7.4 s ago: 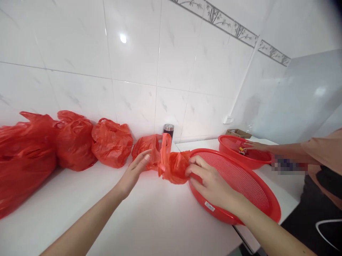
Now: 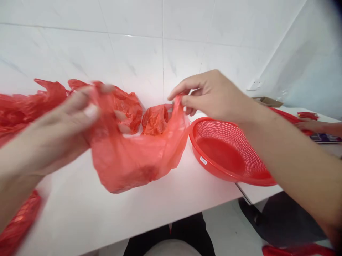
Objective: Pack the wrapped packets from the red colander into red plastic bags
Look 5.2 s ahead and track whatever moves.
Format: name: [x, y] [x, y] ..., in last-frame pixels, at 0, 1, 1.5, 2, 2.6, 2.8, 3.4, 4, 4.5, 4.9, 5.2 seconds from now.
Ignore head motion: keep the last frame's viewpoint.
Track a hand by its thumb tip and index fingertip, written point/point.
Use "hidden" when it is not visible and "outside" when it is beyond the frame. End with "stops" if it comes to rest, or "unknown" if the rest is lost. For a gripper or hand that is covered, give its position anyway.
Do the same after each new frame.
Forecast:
red plastic bag: [138, 156] [138, 167] [134, 168] [146, 176] [145, 166] [143, 167] [153, 163] [154, 163] [145, 163] [148, 169] [107, 166]
left hand: [117, 113]/[124, 101] [145, 133]/[147, 141] [145, 134]/[151, 145] [133, 149]/[146, 146] [112, 160]/[118, 165] [127, 149]/[131, 155] [144, 143]/[142, 147] [142, 151]/[139, 150] [122, 151]/[119, 149] [147, 156]/[147, 156] [92, 149]/[99, 155]
right hand: [177, 102]/[168, 104] [150, 144]/[146, 144] [150, 162]/[145, 169] unknown

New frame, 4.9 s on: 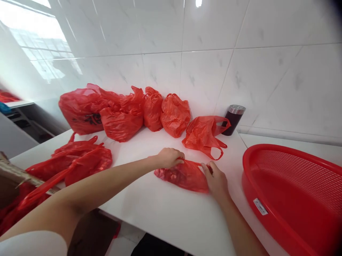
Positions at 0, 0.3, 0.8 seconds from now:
red plastic bag: [183, 176] [154, 158] [33, 123]
left hand: [185, 162]/[185, 162] [149, 140]/[151, 146] [25, 112]/[19, 114]
right hand: [203, 164]/[206, 172] [205, 163]/[207, 165] [202, 167]/[206, 168]

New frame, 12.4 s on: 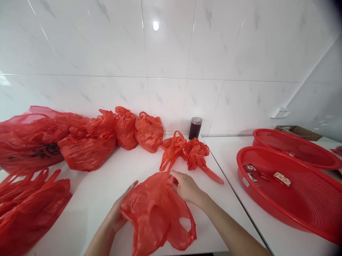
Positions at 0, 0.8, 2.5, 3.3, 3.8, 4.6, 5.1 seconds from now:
red plastic bag: [157, 212] [171, 208] [191, 211] [190, 219] [188, 219] stops
dark red packet with white label: hidden hidden hidden [233, 172] [233, 172] [193, 201] [193, 211]
left hand: [131, 182]/[133, 179] [146, 195]/[149, 194] [164, 197]/[162, 188] [166, 188]/[160, 178] unknown
right hand: [174, 183]/[166, 179] [193, 196]/[180, 176] [243, 185]/[228, 173] [209, 181]/[199, 169] [249, 197]/[240, 188] [208, 204]/[201, 199] [221, 248]/[205, 222]

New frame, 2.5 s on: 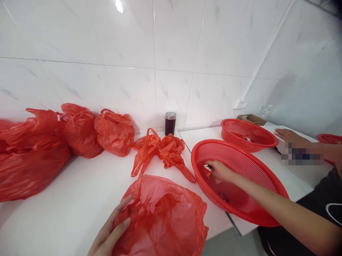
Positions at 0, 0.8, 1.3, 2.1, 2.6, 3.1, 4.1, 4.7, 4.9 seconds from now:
red plastic bag: [162, 219] [159, 231] [159, 230] [158, 229] [158, 229] [160, 231] [135, 205] [135, 200] [139, 192]
dark red packet with white label: hidden [204, 165] [204, 165] [161, 210] [168, 214] [168, 214] hidden hidden hidden
left hand: [127, 214]/[129, 200] [129, 203]/[125, 189] unknown
right hand: [214, 174]/[202, 165] [179, 182]/[169, 170] [218, 185]/[211, 178] [176, 211]/[168, 208] [195, 248]/[179, 224] [184, 228]/[173, 208] [169, 151]/[165, 141] [186, 135]/[185, 128] [184, 140]/[181, 134]

